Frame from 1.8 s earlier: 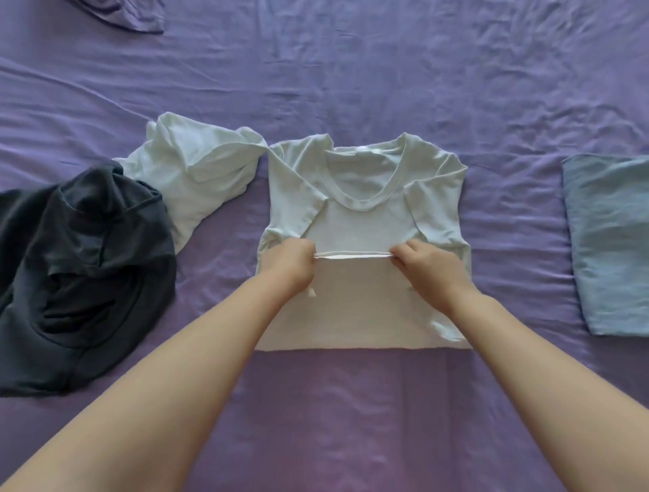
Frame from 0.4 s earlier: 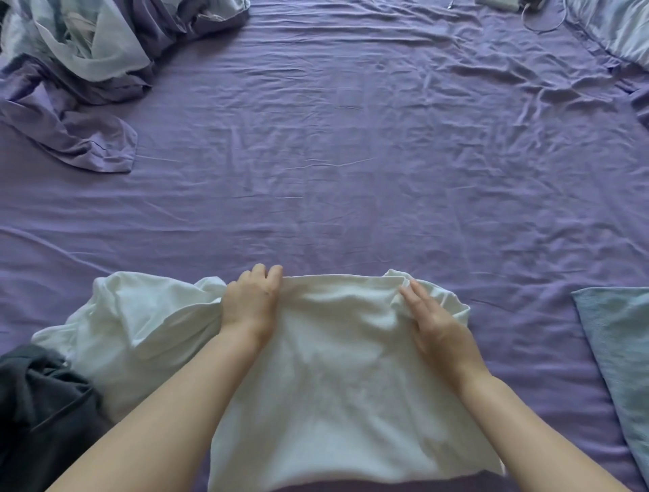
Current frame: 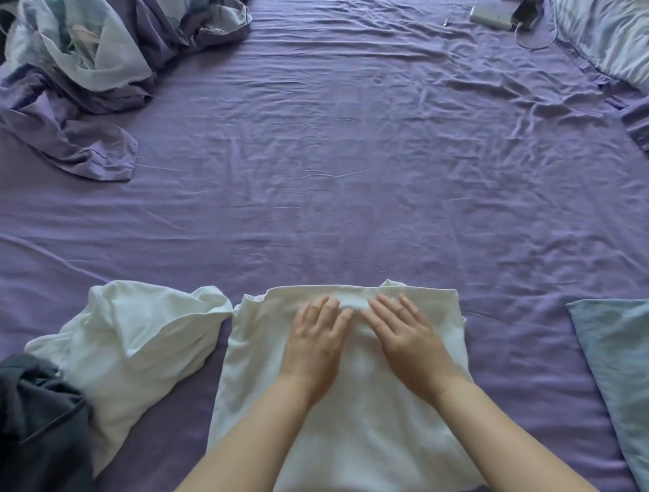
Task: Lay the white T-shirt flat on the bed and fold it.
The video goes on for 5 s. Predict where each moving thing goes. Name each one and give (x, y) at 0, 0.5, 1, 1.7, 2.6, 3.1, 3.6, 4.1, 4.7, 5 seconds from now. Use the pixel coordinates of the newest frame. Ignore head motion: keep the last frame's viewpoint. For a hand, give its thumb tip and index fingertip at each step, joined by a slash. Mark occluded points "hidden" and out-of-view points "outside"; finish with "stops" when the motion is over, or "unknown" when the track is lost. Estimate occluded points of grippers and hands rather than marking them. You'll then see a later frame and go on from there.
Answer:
white T-shirt: (350, 391) (349, 389) (338, 382) (311, 382) (310, 386) (306, 385) (299, 383) (402, 375) outside outside
left hand: (333, 335)/(344, 317) (336, 336)/(315, 289) (389, 394)/(387, 359) (328, 406)/(295, 354) (268, 448)/(292, 391) (244, 422)/(220, 369) (266, 372)/(259, 383) (371, 350)/(367, 369) outside outside
right hand: (387, 328)/(369, 310) (390, 335)/(393, 300) (443, 376)/(462, 335) (342, 361)/(311, 323) (281, 323)/(251, 312) (276, 335)/(251, 297) (322, 361)/(331, 371) (471, 343)/(471, 362) outside outside

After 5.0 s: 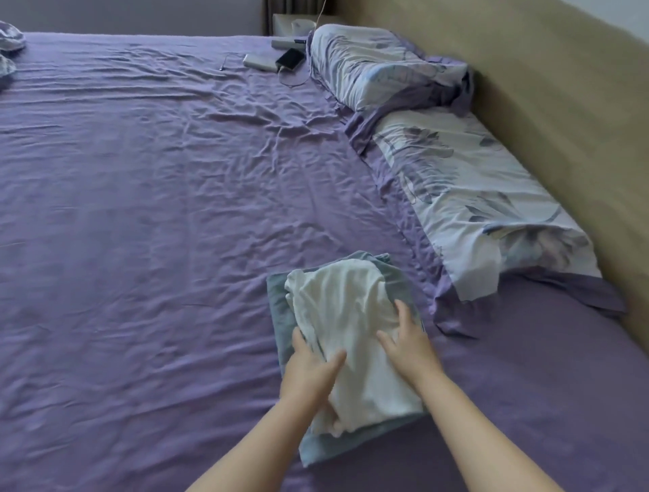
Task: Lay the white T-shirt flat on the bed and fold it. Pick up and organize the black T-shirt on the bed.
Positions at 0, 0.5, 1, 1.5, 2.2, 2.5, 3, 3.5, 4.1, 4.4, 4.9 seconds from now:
left hand: (341, 346)/(304, 324) (323, 366)/(292, 331) (184, 439)/(171, 428) outside outside outside unknown
right hand: (379, 331)/(396, 301) (381, 342)/(374, 302) (241, 432)/(249, 409) outside outside outside unknown

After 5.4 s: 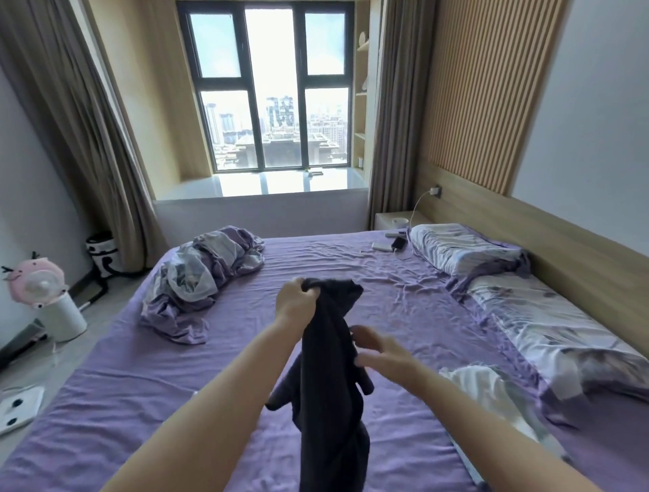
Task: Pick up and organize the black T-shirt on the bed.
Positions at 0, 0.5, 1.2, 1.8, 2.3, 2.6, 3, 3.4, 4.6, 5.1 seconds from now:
black T-shirt: (330, 385) (327, 358) (356, 397) (333, 387) (328, 406) (326, 409) (360, 406) (349, 461) outside (321, 442)
left hand: (316, 289)/(319, 290) (311, 272)/(314, 271) (339, 345)/(332, 322) (318, 302)/(319, 310) (323, 294)/(328, 308) (309, 299)/(305, 310) (342, 376)/(335, 374) (335, 359)/(333, 374) (348, 425)/(346, 416) (328, 355)/(333, 361)
right hand: (353, 358)/(343, 332) (343, 346)/(341, 333) (353, 288)/(351, 294) (367, 323)/(363, 329) (335, 347)/(348, 338) (346, 336)/(349, 352) (350, 303)/(355, 325) (373, 415)/(387, 363) (349, 427)/(347, 414) (346, 424)/(344, 407)

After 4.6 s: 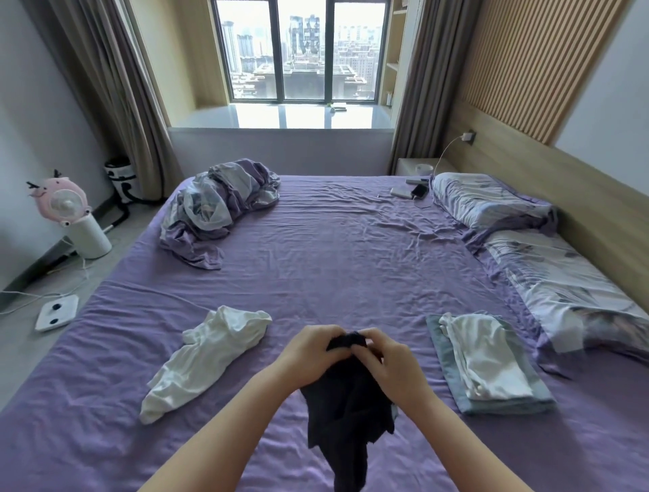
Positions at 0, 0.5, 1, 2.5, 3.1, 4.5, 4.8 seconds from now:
black T-shirt: (347, 401) (326, 350) (347, 354) (343, 366) (366, 360) (378, 344) (368, 350)
left hand: (351, 345)/(350, 338) (338, 280)/(343, 287) (299, 305)/(302, 286) (314, 288)/(314, 283) (340, 286)/(349, 287) (357, 294)/(362, 270) (372, 273)/(378, 272)
right hand: (352, 347)/(351, 336) (349, 344)/(349, 330) (383, 298)/(379, 298) (360, 281)/(355, 292) (399, 285)/(389, 294) (403, 257)/(392, 264) (387, 281)/(389, 259)

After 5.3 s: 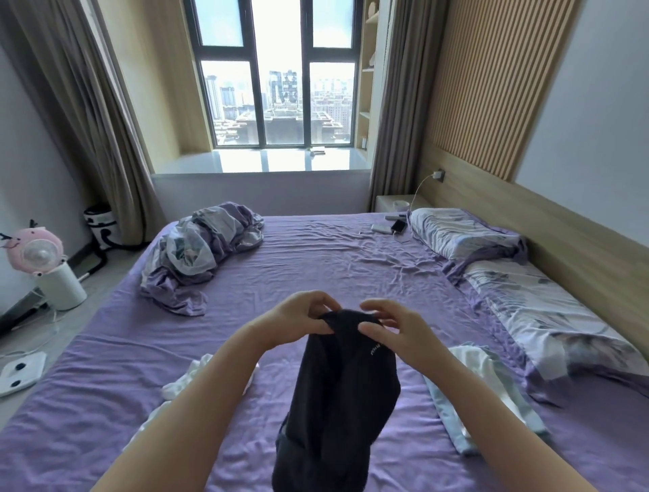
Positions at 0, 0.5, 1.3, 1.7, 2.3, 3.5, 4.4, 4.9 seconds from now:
black T-shirt: (340, 401) (347, 409) (342, 394) (329, 378) (357, 372) (355, 389) (350, 377) (413, 372)
left hand: (333, 327)/(340, 314) (349, 305)/(347, 323) (348, 298)/(335, 309) (340, 299)/(329, 305) (332, 320)/(325, 311) (347, 329)/(347, 325) (260, 279)/(272, 276) (373, 357)/(378, 348)
right hand: (359, 326)/(357, 309) (348, 317)/(337, 311) (348, 335)/(364, 325) (349, 329)/(358, 322) (368, 271)/(363, 282) (362, 286)/(350, 282) (415, 288)/(418, 280) (410, 269)/(408, 263)

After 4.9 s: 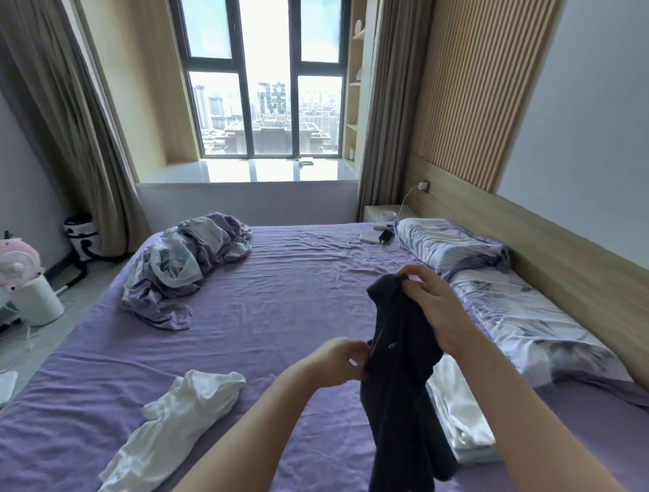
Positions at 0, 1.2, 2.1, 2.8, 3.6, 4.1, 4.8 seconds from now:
black T-shirt: (402, 385) (331, 391) (329, 390) (301, 368) (318, 382) (325, 372) (328, 370)
left hand: (362, 370)/(367, 361) (365, 282)/(359, 296) (313, 298)/(302, 302) (306, 290)/(308, 282) (330, 304)/(322, 274) (316, 307)/(317, 303) (294, 335)/(274, 337)
right hand: (397, 282)/(394, 276) (370, 317)/(376, 325) (350, 298)/(344, 294) (324, 327)/(316, 325) (335, 312)/(330, 301) (336, 301)/(330, 296) (387, 280)/(378, 280)

